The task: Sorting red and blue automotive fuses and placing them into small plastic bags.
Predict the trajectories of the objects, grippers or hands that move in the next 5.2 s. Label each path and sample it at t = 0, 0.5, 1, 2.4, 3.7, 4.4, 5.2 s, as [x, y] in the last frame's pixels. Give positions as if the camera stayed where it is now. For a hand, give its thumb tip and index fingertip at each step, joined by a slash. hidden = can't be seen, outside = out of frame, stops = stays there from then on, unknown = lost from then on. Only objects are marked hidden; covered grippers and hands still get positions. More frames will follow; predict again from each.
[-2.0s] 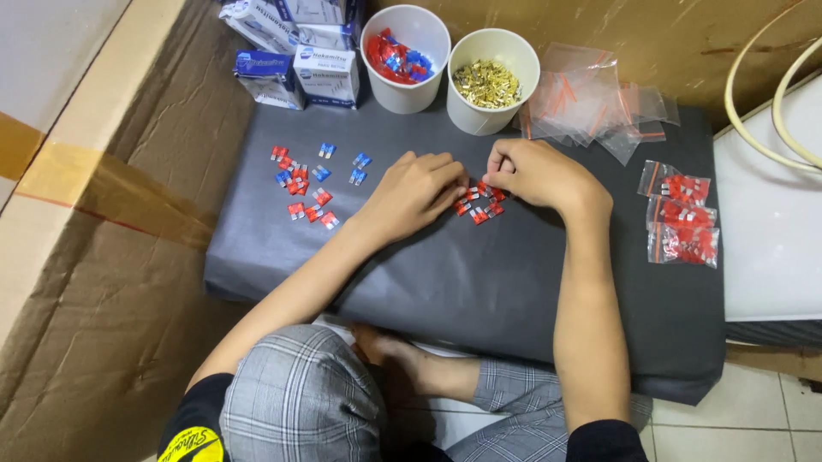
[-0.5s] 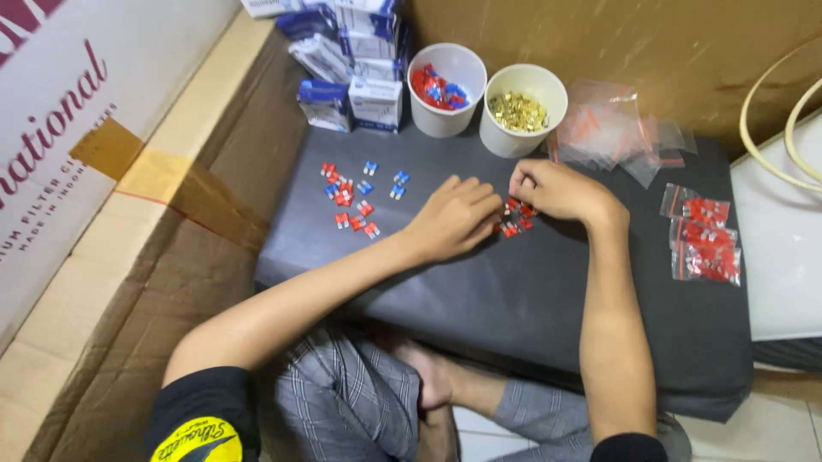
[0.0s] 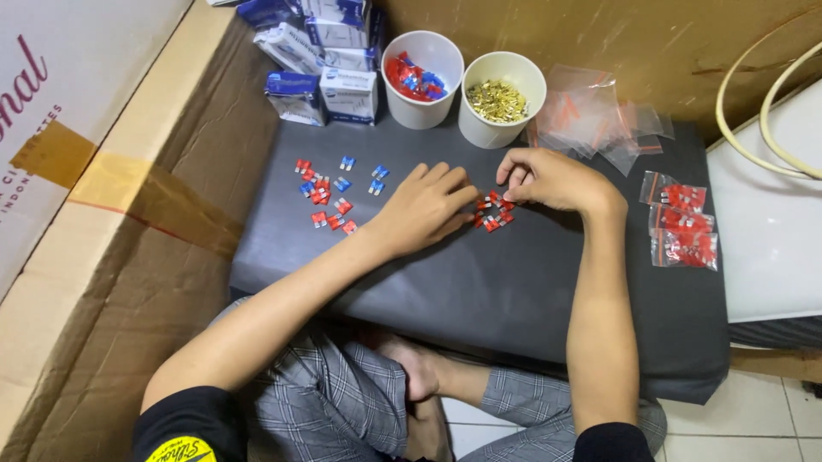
red blade fuse: [343, 205] [343, 205] [343, 205] [343, 205] [353, 207] [352, 208] [505, 186]
red blade fuse: [302, 166] [302, 166] [302, 166] hidden hidden hidden [467, 198]
left hand: [469, 215]/[473, 196] [480, 209]/[485, 191] [488, 226]/[485, 221] [304, 180]/[306, 142] [304, 168]/[308, 163] [315, 180]/[309, 167] [470, 204]/[467, 197]
right hand: [512, 196]/[502, 182] [500, 197]/[499, 184] [513, 220]/[510, 202] [361, 210]/[339, 192] [356, 205]/[352, 205] [357, 205]/[352, 205] [511, 180]/[513, 194]

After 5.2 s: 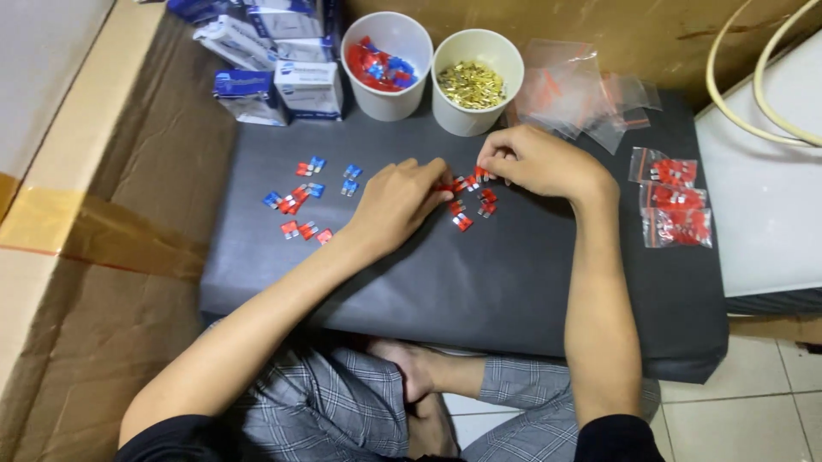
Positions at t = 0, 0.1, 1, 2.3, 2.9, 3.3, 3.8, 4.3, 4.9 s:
small clear zip bag: hidden hidden hidden hidden hidden hidden hidden [596, 97] [558, 87]
red blade fuse: [482, 172] [488, 178] [474, 187] hidden hidden hidden hidden hidden hidden
red blade fuse: [304, 169] [304, 169] hidden [435, 184] [444, 181] hidden hidden hidden hidden
red blade fuse: [324, 236] [324, 236] [324, 236] [467, 182] [482, 176] hidden hidden hidden hidden
left hand: [447, 195]/[443, 187] [455, 198]/[446, 189] [316, 159]/[313, 140] [429, 188]/[429, 188] [439, 181]/[436, 163] [521, 163]/[532, 127] [554, 140]/[567, 113] [552, 150]/[571, 110] [539, 174]/[536, 176]
right hand: [488, 165]/[492, 179] [493, 171]/[499, 182] [358, 211]/[350, 198] [474, 192]/[473, 185] [484, 170]/[491, 167] [655, 79]/[629, 80] [614, 106]/[604, 101] [592, 123]/[595, 106] [551, 93]/[547, 76]

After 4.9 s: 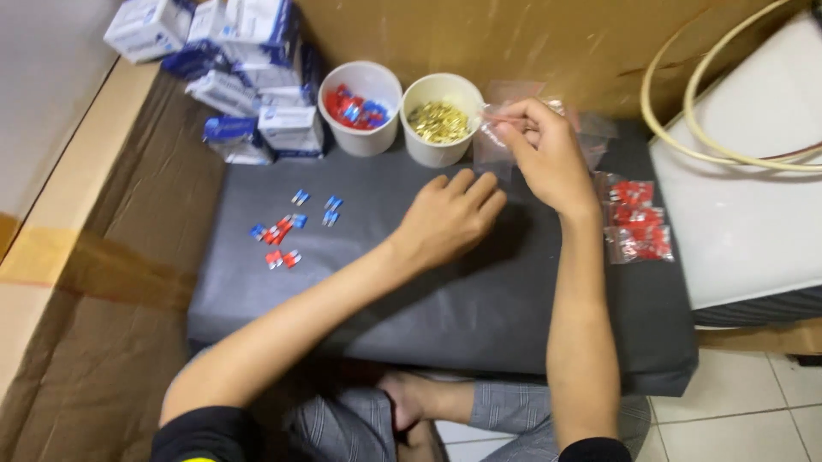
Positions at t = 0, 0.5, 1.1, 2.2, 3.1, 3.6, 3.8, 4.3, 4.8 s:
small clear zip bag: [503, 122] [350, 180] [370, 181] [379, 188] [375, 187] [378, 181] [376, 185] [380, 180] [371, 193]
left hand: [491, 199]/[488, 201] [338, 171]/[336, 156] [384, 207]/[373, 159] [389, 193]/[382, 155] [399, 198]/[375, 169] [395, 199]/[378, 154] [395, 198]/[382, 156] [391, 195]/[379, 157] [361, 184]/[387, 167]
right hand: [497, 127]/[493, 113] [365, 191]/[360, 167] [379, 179]/[387, 168] [376, 184]/[382, 183] [396, 171]/[378, 182] [394, 172]/[374, 188] [377, 182]/[371, 192] [408, 158]/[402, 165] [422, 214]/[424, 207]

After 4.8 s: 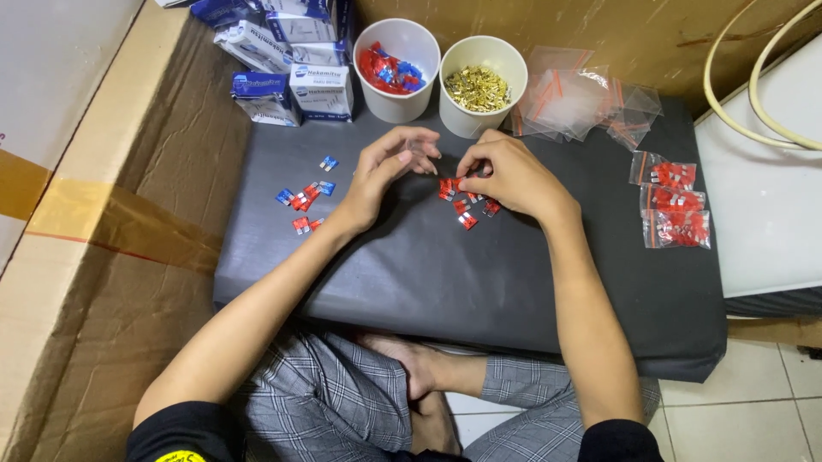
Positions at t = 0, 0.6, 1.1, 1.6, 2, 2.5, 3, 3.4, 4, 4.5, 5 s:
red blade fuse: hidden hidden hidden [474, 184] hidden hidden hidden hidden [476, 184] [457, 151] [443, 144]
red blade fuse: [447, 185] [447, 185] [443, 180] [455, 127] hidden hidden hidden hidden hidden hidden hidden
red blade fuse: [446, 194] [446, 194] [446, 194] [446, 194] [446, 194] [431, 197] [437, 172] [434, 136] hidden hidden hidden
red blade fuse: [460, 185] [437, 142] hidden hidden hidden hidden hidden hidden hidden hidden hidden
left hand: [408, 149]/[434, 132] [420, 155]/[444, 139] [394, 136]/[431, 127] [398, 139]/[432, 126] [414, 151]/[442, 138] [386, 130]/[426, 120] [390, 134]/[424, 124] [413, 153]/[439, 133] [406, 144]/[439, 132] [410, 150]/[436, 129] [423, 166]/[442, 141]
right hand: [464, 186]/[465, 178] [443, 147]/[439, 131] [449, 187]/[444, 174] [458, 132]/[458, 125] [444, 134]/[432, 122] [436, 201]/[439, 185] [448, 180]/[446, 170] [448, 137]/[441, 133] [490, 190]/[479, 176] [469, 160]/[467, 149] [460, 150]/[449, 139]

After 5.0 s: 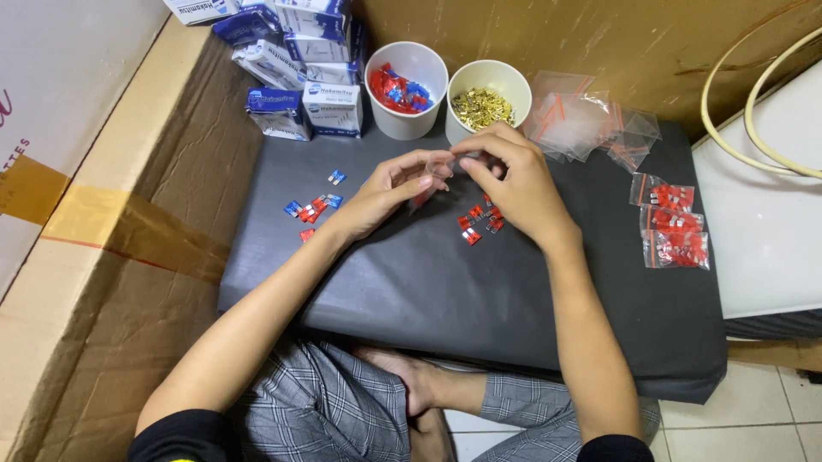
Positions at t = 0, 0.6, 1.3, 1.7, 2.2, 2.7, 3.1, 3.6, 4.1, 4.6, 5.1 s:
red blade fuse: [464, 222] [464, 222] [464, 222] [464, 222] [464, 222] [464, 222] [464, 222] [464, 222] [459, 230] [459, 224] [467, 146]
red blade fuse: [475, 212] [475, 212] [475, 212] [475, 212] [475, 212] [466, 208] [473, 144] hidden hidden hidden hidden
red blade fuse: [490, 200] [490, 202] [483, 208] [472, 156] hidden hidden hidden hidden hidden hidden hidden
left hand: [432, 177]/[450, 154] [426, 169]/[447, 152] [433, 175]/[451, 152] [432, 179]/[452, 154] [425, 167]/[451, 151] [422, 162]/[448, 145] [433, 175]/[455, 152] [425, 167]/[450, 151] [423, 165]/[450, 151] [421, 164]/[449, 149] [432, 177]/[452, 151]
right hand: [467, 163]/[457, 152] [501, 204]/[495, 195] [491, 214]/[486, 204] [472, 166]/[479, 149] [471, 193]/[466, 175] [473, 217]/[472, 205] [475, 151]/[478, 141] [476, 170]/[474, 165] [463, 235]/[462, 226] [463, 235]/[462, 223] [466, 152]/[473, 144]

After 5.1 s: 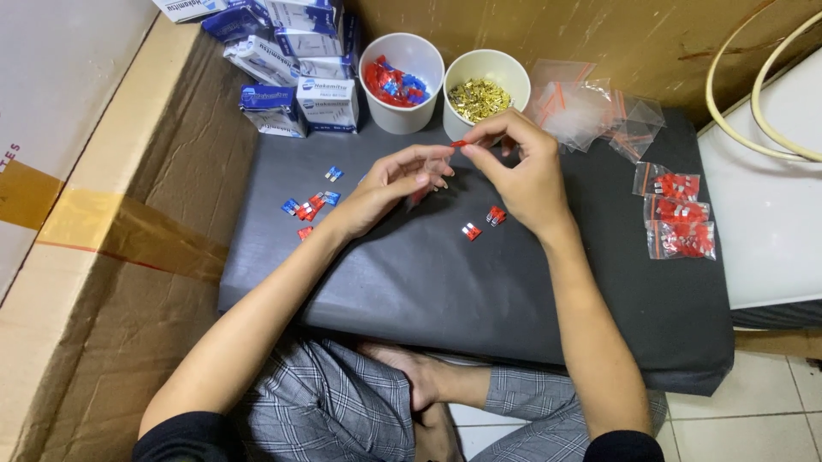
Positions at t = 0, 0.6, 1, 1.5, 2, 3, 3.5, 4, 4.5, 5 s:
red blade fuse: [471, 231] [471, 231] [471, 231] [471, 231] [471, 231] [471, 231] [471, 231] [471, 231] [471, 239] [459, 155]
red blade fuse: [493, 218] [493, 218] [494, 221] [474, 219] [474, 219] [474, 216] [465, 153] hidden hidden hidden
red blade fuse: [497, 213] [497, 213] [498, 213] [475, 198] [447, 166] hidden hidden hidden hidden hidden
right hand: [461, 150]/[468, 142] [475, 175]/[468, 164] [506, 226]/[500, 213] [475, 209]/[478, 195] [448, 167]/[454, 159] [480, 225]/[475, 211] [471, 158]/[474, 137] [474, 176]/[465, 172] [479, 244]/[472, 232] [468, 160]/[469, 150]

